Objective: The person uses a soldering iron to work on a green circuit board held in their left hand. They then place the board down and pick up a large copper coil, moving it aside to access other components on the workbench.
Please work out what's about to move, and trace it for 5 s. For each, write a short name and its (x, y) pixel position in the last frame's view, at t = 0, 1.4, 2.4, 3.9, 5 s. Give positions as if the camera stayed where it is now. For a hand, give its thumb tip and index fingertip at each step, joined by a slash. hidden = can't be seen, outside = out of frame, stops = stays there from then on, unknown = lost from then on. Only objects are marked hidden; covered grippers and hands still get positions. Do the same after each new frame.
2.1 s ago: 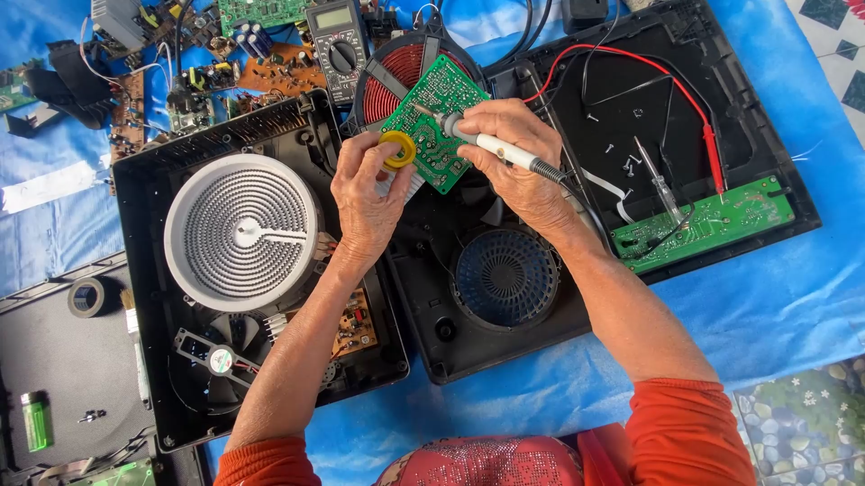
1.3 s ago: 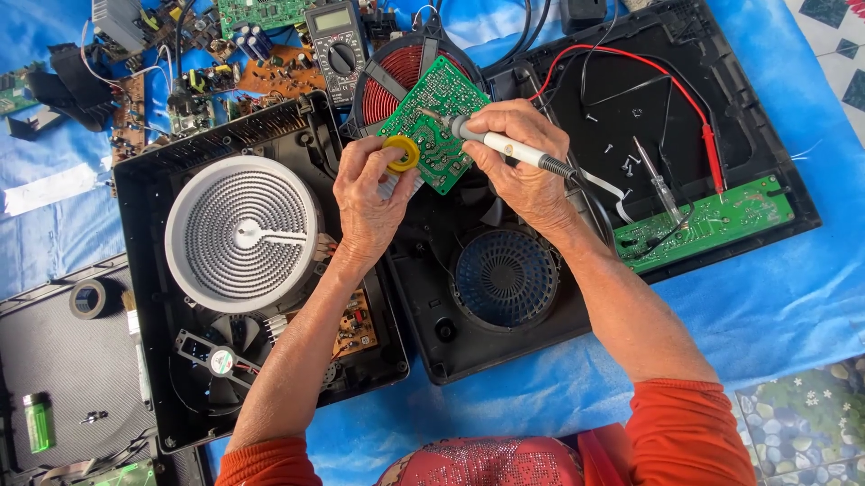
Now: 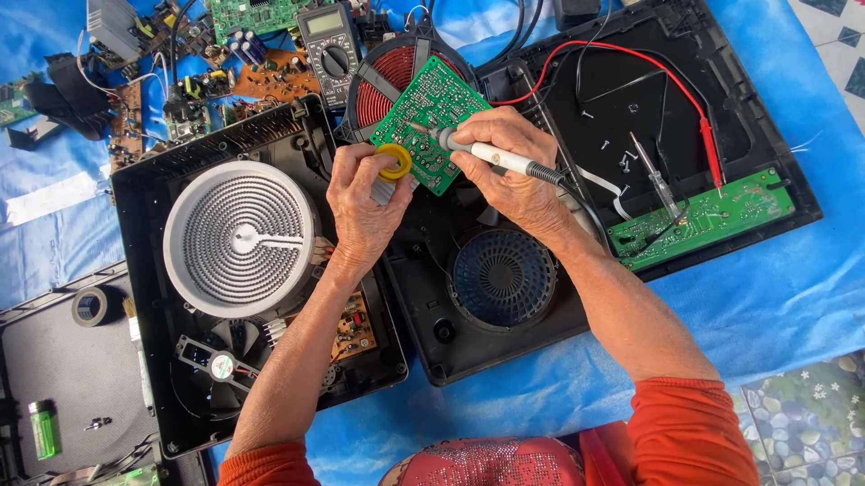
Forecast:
white soldering iron: (496, 157) (486, 163) (493, 165) (490, 166) (479, 171)
left hand: (406, 171)/(393, 162) (400, 169)/(388, 159) (403, 175)/(393, 167) (402, 191)/(381, 163) (397, 187)/(373, 161)
right hand: (453, 146)/(459, 140) (443, 155)/(448, 146) (449, 157)/(454, 149) (451, 155)/(455, 152) (441, 160)/(444, 154)

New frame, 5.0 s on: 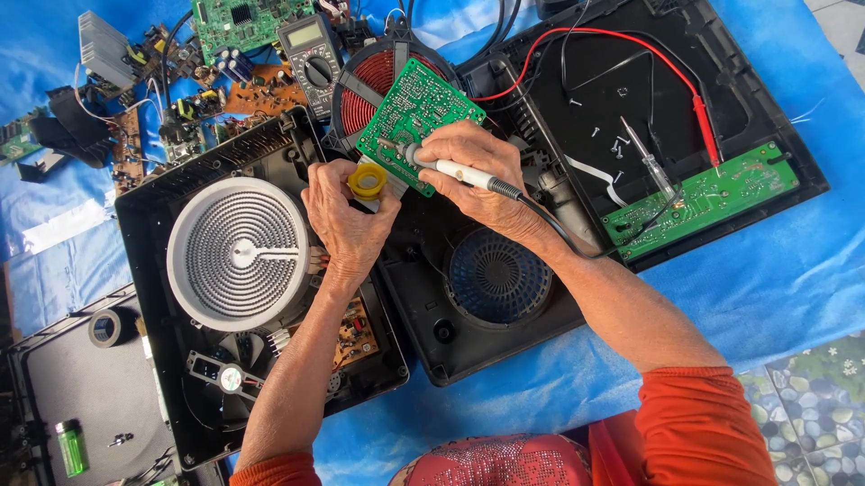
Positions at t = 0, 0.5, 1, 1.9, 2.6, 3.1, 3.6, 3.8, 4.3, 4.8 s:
white soldering iron: (458, 171) (455, 176) (459, 178) (507, 122) (503, 125) (509, 125) (523, 119) (512, 122) stops
yellow solder spool: (366, 181) (366, 182) (372, 187) (397, 187) stops
left hand: (384, 192)/(356, 169) (382, 192)/(355, 169) (385, 197)/(362, 173) (409, 200)/(395, 187) stops
right hand: (419, 164)/(421, 158) (416, 172)/(417, 164) (420, 171)/(423, 168) (461, 124)/(472, 107) (458, 126)/(468, 118) (466, 125)/(475, 118) (472, 123)/(480, 117) (467, 124)/(477, 115) stops

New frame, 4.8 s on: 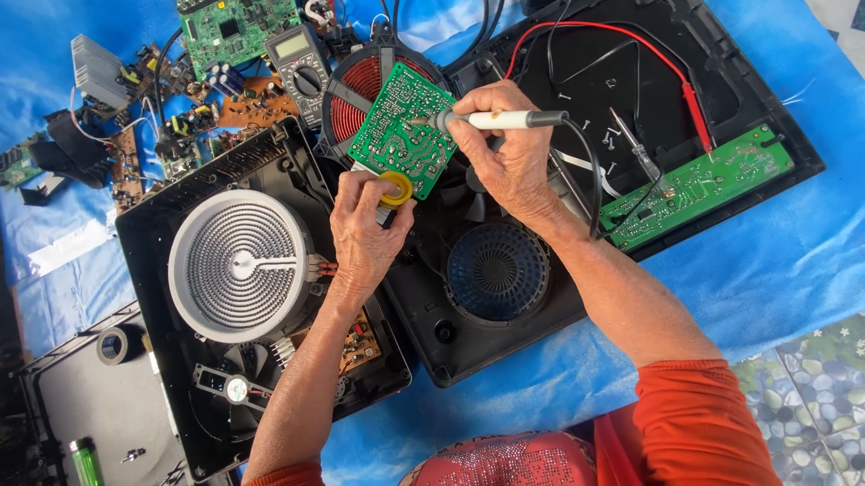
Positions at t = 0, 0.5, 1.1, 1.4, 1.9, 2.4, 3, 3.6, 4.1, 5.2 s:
white soldering iron: (493, 120) (486, 124) (493, 121) (498, 120) (509, 116) (509, 118) (513, 115) (503, 123) (494, 131) (498, 129)
left hand: (407, 205)/(392, 189) (407, 204)/(392, 190) (407, 204)/(394, 190) (406, 205)/(392, 191) (407, 205)/(393, 191) (410, 210)/(397, 197) (413, 210)/(399, 198) (412, 210)/(398, 197) (411, 211)/(398, 198) (415, 216)/(403, 204)
right hand: (450, 125)/(458, 111) (446, 128)/(454, 117) (451, 125)/(459, 111) (454, 123)/(463, 115) (465, 118)/(472, 111) (465, 123)/(473, 118) (473, 120)/(480, 118) (463, 131)/(470, 129) (456, 140)/(462, 138) (457, 134)/(464, 137)

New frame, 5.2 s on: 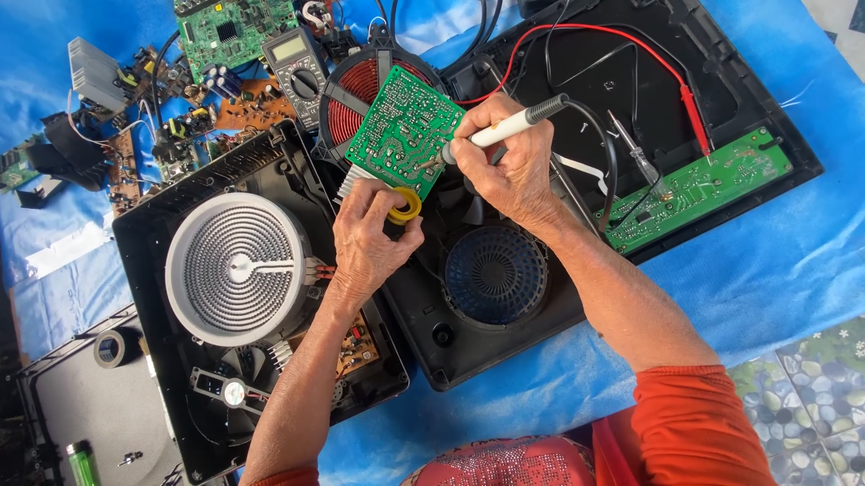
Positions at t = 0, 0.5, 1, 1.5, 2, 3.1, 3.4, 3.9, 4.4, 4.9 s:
white soldering iron: (496, 131) (495, 133) (494, 134) (496, 133) (496, 135) (490, 140) (506, 127) (502, 120) (522, 106) (511, 107)
yellow solder spool: (403, 204) (401, 204) (397, 206) (398, 206) (400, 207) (403, 216) (400, 213) (399, 212) (594, 390) (421, 258)
left hand: (413, 217)/(401, 206) (412, 215)/(398, 205) (410, 215)/(394, 205) (411, 215)/(396, 205) (411, 216)/(396, 206) (418, 226)/(400, 215) (413, 224)/(395, 214) (410, 222)/(395, 210) (578, 408)/(583, 379) (431, 278)/(419, 261)
right hand: (455, 136)/(462, 139) (455, 138)/(461, 142) (452, 140)/(459, 142) (453, 137)/(460, 141) (454, 137)/(461, 143) (453, 147)/(460, 151) (464, 139)/(469, 141) (465, 136)/(466, 133) (476, 125)/(479, 126) (468, 115)/(474, 95)

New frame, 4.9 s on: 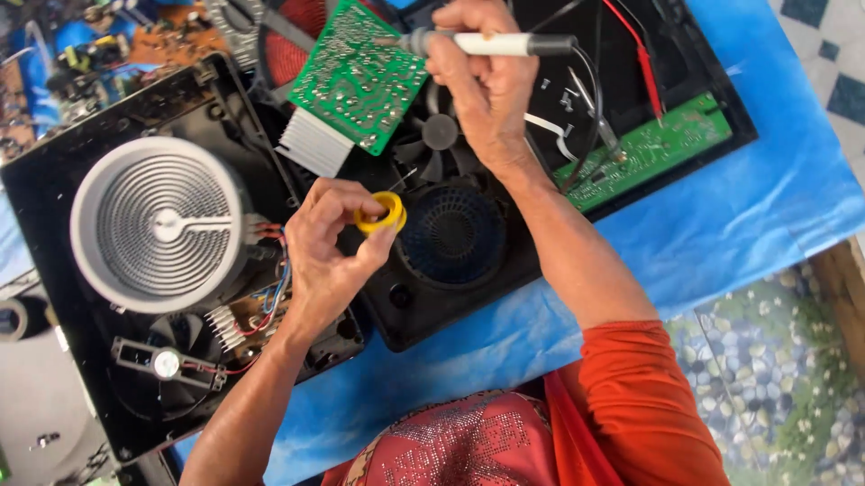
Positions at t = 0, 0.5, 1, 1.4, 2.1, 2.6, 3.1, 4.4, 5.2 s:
white soldering iron: (484, 43) (451, 107) (433, 120) (437, 118) (438, 122) (438, 123) (442, 123) (467, 115) (473, 111)
yellow solder spool: (381, 213) (355, 201) (354, 213) (357, 213) stops
left hand: (392, 235)/(379, 216) (373, 210)/(355, 201) (374, 221)/(355, 212) (379, 224)/(359, 214) stops
right hand: (436, 49)/(444, 25) (402, 94)/(410, 79) (385, 85)/(401, 93) (389, 85)/(404, 94) (390, 90)/(402, 96) (392, 92)/(403, 101) (392, 86)/(405, 104) (421, 64)/(433, 91) (431, 55)/(434, 90)

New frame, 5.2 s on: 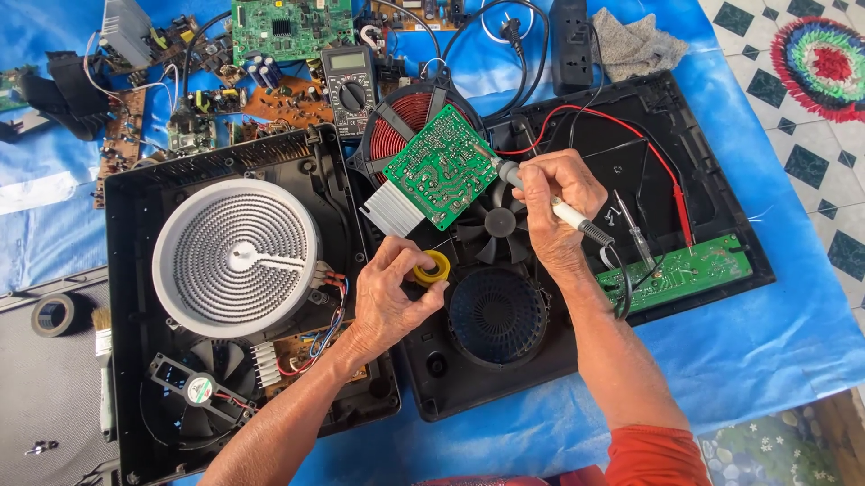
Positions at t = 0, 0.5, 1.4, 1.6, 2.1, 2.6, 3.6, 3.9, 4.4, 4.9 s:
white soldering iron: (553, 204) (550, 203) (549, 201) (552, 188) (556, 176) (548, 184) stops
yellow solder spool: (431, 267) (432, 267) (439, 241) (442, 183) (450, 170) (454, 175) (451, 171) (445, 169) (447, 163) (440, 155)
left hand: (445, 279)/(431, 267) (446, 279)/(431, 267) (457, 252)/(439, 240) (457, 196)/(443, 187) (460, 177)/(452, 171) (462, 185)/(454, 178) (460, 179)/(451, 177) (453, 179)/(445, 167) (451, 175)/(447, 164) (446, 168)/(445, 143)
right hand: (530, 156)/(523, 181) (526, 156)/(520, 182) (521, 157)/(520, 175) (519, 157)/(516, 160) (516, 157)/(530, 148) (506, 160)/(519, 156) stops

